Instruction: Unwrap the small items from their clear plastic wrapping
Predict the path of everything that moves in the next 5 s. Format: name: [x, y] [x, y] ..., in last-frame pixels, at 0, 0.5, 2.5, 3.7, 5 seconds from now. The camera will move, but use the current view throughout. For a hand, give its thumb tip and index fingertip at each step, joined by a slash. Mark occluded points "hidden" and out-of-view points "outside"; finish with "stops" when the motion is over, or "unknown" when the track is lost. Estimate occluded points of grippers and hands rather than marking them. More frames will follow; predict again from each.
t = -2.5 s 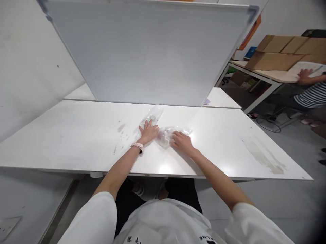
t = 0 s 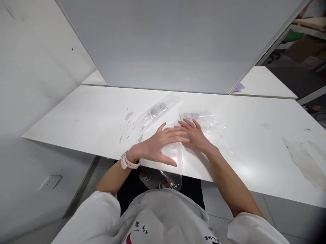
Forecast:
crumpled clear plastic wrap: [190, 141] [159, 119] [185, 128] [159, 124] [157, 129]
small pink item in a packet: [176, 131] [176, 134] [187, 124] [178, 127] [173, 134]
small gold item in a packet: hidden hidden [192, 111] [186, 117] [177, 121]
left hand: [175, 158]/[187, 141] [137, 87]/[142, 81] [175, 122]/[177, 129] [139, 109]/[135, 111] [162, 126]/[169, 126]
right hand: [183, 135]/[176, 128] [180, 132]/[183, 138] [191, 123]/[190, 118] [187, 125]/[183, 123] [184, 131]/[182, 125]

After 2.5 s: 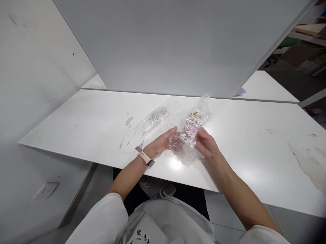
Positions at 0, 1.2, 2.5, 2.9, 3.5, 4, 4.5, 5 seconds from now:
crumpled clear plastic wrap: [188, 134] [161, 130] [159, 135] [160, 133] [160, 135] [157, 134] stops
small pink item in a packet: [191, 130] [181, 133] [175, 140] [179, 143] [205, 147] stops
small gold item in a packet: [196, 117] [189, 123] [179, 127] [179, 127] [182, 128] [182, 128] [177, 130] [194, 120]
left hand: [178, 128]/[180, 135] [140, 115]/[136, 116] [164, 132]/[171, 132] [178, 142]/[175, 131] [180, 150]/[179, 130] [176, 135]/[177, 129] [176, 134]/[175, 132] [177, 142]/[176, 129]
right hand: [195, 129]/[193, 124] [190, 131]/[186, 129] [187, 138]/[184, 131] [197, 134]/[195, 131] [188, 129]/[186, 127] [184, 130]/[183, 127] [172, 139]/[172, 132] [189, 124]/[191, 118]

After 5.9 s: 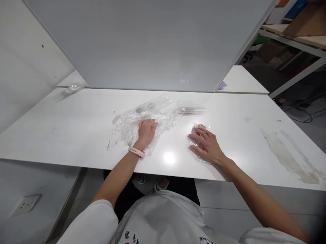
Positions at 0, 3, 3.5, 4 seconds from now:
crumpled clear plastic wrap: [145, 125] [147, 119] [165, 148] [109, 139]
left hand: [155, 123]/[157, 125] [155, 125]/[159, 124] [179, 143]/[181, 137] [93, 131]/[101, 126]

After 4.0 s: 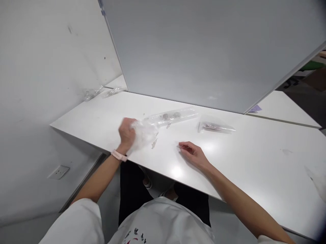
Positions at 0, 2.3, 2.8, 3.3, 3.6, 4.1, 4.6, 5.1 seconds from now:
crumpled clear plastic wrap: [142, 134] [109, 113] stops
large clear plastic sheet: [171, 117] [185, 134] [195, 144] [190, 140] [201, 140] [210, 145] stops
small round dark metal item in a packet: hidden hidden hidden [184, 147] [195, 155] [214, 169] [216, 170] [218, 169]
right hand: [180, 151]/[178, 145] [198, 134]/[189, 136] [201, 140]/[202, 133] [199, 135]/[195, 132] [211, 130]/[198, 131] [227, 143]/[225, 139] [208, 163]/[205, 160] [214, 158]/[211, 152]

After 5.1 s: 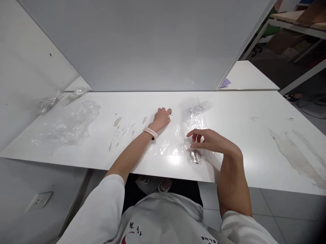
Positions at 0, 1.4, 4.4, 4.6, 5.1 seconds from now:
large clear plastic sheet: [181, 134] [181, 134] [175, 123] [175, 127] [163, 124]
small round silver item in a packet: [169, 117] [179, 154] hidden hidden hidden
small round dark metal item in a packet: [195, 155] [194, 141] hidden hidden hidden
left hand: [167, 118]/[170, 115] [175, 159]/[179, 160] [192, 133]/[194, 123] [189, 132]/[192, 123] [168, 115]/[163, 112]
right hand: [190, 146]/[187, 140] [189, 135]/[184, 133] unknown

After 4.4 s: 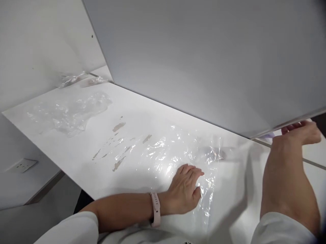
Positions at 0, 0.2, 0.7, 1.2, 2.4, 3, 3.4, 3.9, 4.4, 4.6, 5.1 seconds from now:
large clear plastic sheet: [181, 163] [178, 169] [165, 171] [115, 141] [106, 138] stops
small clear plastic sheet: [215, 153] [215, 153] [215, 153] [213, 156] [187, 192] [178, 175] [207, 204] [219, 197] [202, 210] stops
flat clear packet with small item: hidden hidden hidden hidden [184, 184] [173, 173] [171, 174] [164, 173] [173, 173] [176, 173] [164, 173]
left hand: [197, 189]/[206, 176] [194, 185]/[203, 174] [176, 157]/[171, 142] [125, 132]/[126, 116] [179, 163]/[186, 147] [180, 162]/[180, 154] [182, 174]/[174, 149] [174, 165]/[172, 160] [175, 165]/[177, 156] [178, 169]/[181, 162] [174, 160]/[169, 159]

